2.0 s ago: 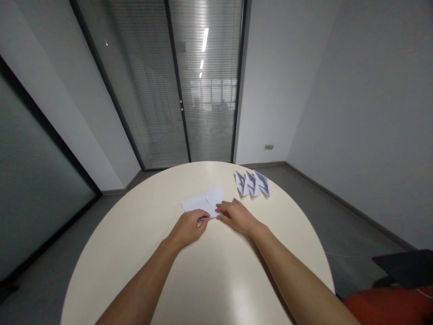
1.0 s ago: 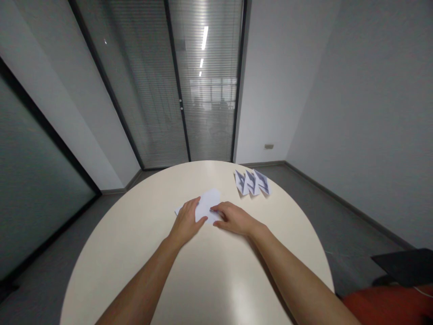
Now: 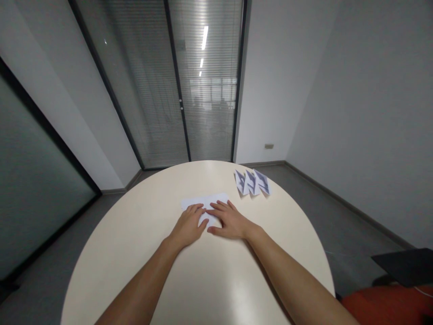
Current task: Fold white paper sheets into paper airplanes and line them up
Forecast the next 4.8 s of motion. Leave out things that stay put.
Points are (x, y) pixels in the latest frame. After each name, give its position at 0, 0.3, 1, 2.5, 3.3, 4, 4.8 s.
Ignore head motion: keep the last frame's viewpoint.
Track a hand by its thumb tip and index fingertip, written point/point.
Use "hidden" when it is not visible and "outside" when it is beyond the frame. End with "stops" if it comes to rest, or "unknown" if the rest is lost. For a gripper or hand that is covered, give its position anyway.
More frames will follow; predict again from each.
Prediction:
white sheet of folded paper: (206, 208) (206, 208) (209, 213) (210, 217) (211, 215) (210, 216) (208, 212)
left hand: (206, 219)/(208, 212) (204, 218)/(200, 205) (210, 223)/(209, 210) (208, 219)/(211, 220) (207, 220)/(212, 217) (200, 215)/(205, 210) (196, 213)/(203, 212)
right hand: (209, 231)/(206, 211) (211, 227)/(210, 210) (220, 212)/(218, 202) (220, 215)/(217, 215) (219, 216)/(214, 214) (223, 209)/(215, 204) (211, 221)/(208, 208)

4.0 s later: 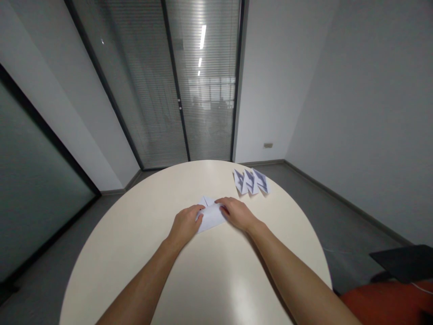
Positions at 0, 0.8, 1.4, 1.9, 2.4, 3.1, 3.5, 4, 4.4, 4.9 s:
white sheet of folded paper: (210, 215) (208, 211) (208, 208) (207, 218) (205, 215) (206, 209) (206, 206) (209, 205) (210, 203) (208, 199)
left hand: (200, 214)/(205, 209) (196, 213)/(202, 211) (205, 213)/(203, 209) (203, 216)/(206, 209) (211, 222)/(207, 214) (207, 221)/(209, 215) (205, 220)/(211, 216) (202, 219)/(209, 219) (198, 210)/(203, 211) (193, 203)/(192, 199)
right hand: (223, 208)/(215, 203) (211, 220)/(208, 207) (213, 216)/(210, 210) (216, 216)/(211, 212) (222, 211)/(213, 205) (216, 214)/(213, 214) (216, 218)/(211, 212) (219, 211)/(218, 210) (221, 208)/(218, 207) (225, 197)/(223, 190)

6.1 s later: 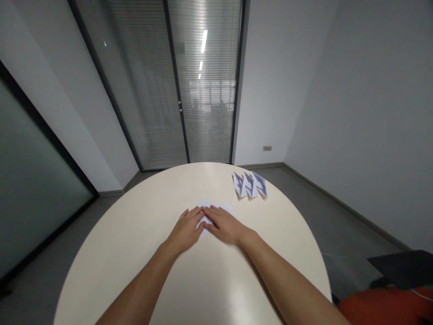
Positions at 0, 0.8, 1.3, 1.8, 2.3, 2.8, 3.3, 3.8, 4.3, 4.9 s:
white sheet of folded paper: (206, 217) (211, 226) (207, 217) (207, 217) (209, 216) stops
left hand: (203, 222)/(208, 211) (204, 231)/(211, 217) (205, 223)/(205, 213) (205, 221)/(204, 214) (202, 220)/(203, 212) (202, 221)/(203, 212) (202, 220)/(203, 211) (202, 220)/(203, 210) (205, 224)/(203, 210) (207, 225)/(202, 210)
right hand: (206, 224)/(201, 209) (214, 216)/(208, 207) (212, 219)/(209, 206) (213, 217)/(211, 213) (222, 210)/(223, 211) (222, 211)/(223, 207) (222, 211)/(222, 205) (223, 211)/(222, 200) (223, 210)/(223, 217) (218, 216)/(221, 217)

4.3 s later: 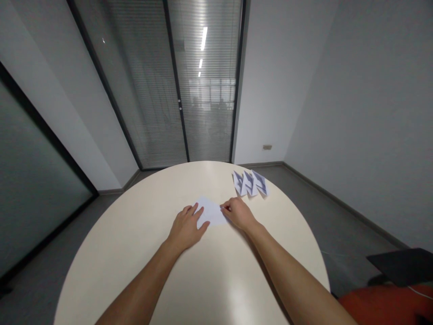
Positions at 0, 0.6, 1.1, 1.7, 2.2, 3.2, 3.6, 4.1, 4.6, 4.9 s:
left hand: (206, 222)/(204, 209) (208, 223)/(203, 208) (194, 214)/(192, 206) (186, 213)/(181, 210) (186, 213)/(183, 212) (186, 214)/(186, 217) (197, 220)/(190, 217) (199, 221)/(194, 217) (198, 222)/(193, 221) (198, 222)/(195, 217)

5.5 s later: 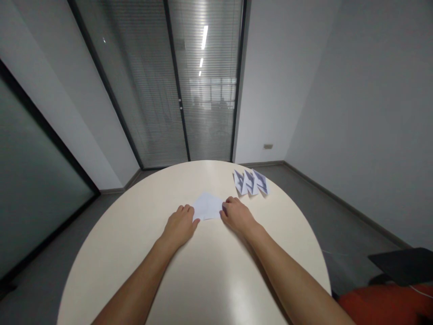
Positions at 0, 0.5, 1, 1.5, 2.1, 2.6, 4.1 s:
left hand: (197, 219)/(194, 217) (196, 218)/(193, 217) (197, 216)/(195, 215) (196, 218)/(192, 218) (189, 210)/(187, 211) (187, 211)/(188, 206) (203, 215)/(199, 212)
right hand: (223, 210)/(224, 210) (217, 216)/(221, 214) (213, 217)/(220, 211) (216, 213)/(220, 212) (225, 202)/(223, 199) (228, 204)/(222, 195) (214, 215)/(219, 221)

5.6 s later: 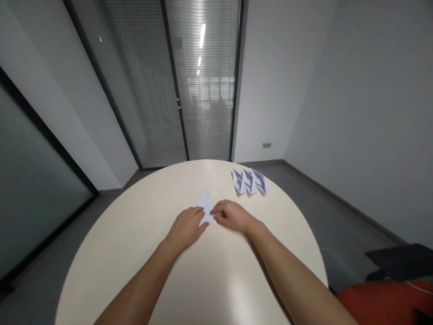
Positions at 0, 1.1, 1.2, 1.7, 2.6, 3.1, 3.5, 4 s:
white sheet of folded paper: (206, 210) (205, 206) (206, 205) (209, 205) (208, 206) (204, 200) stops
left hand: (207, 223)/(206, 215) (206, 219)/(208, 218) (206, 218)/(208, 218) (206, 219)/(208, 218) (197, 210)/(198, 211) (193, 205)/(192, 205) (190, 207)/(188, 204) (189, 210)/(189, 209)
right hand: (217, 217)/(210, 214) (217, 219)/(211, 219) (217, 219)/(210, 218) (215, 215)/(210, 216) (217, 205)/(221, 209) (221, 201)/(219, 200) (225, 203)/(222, 197) (225, 204)/(223, 202)

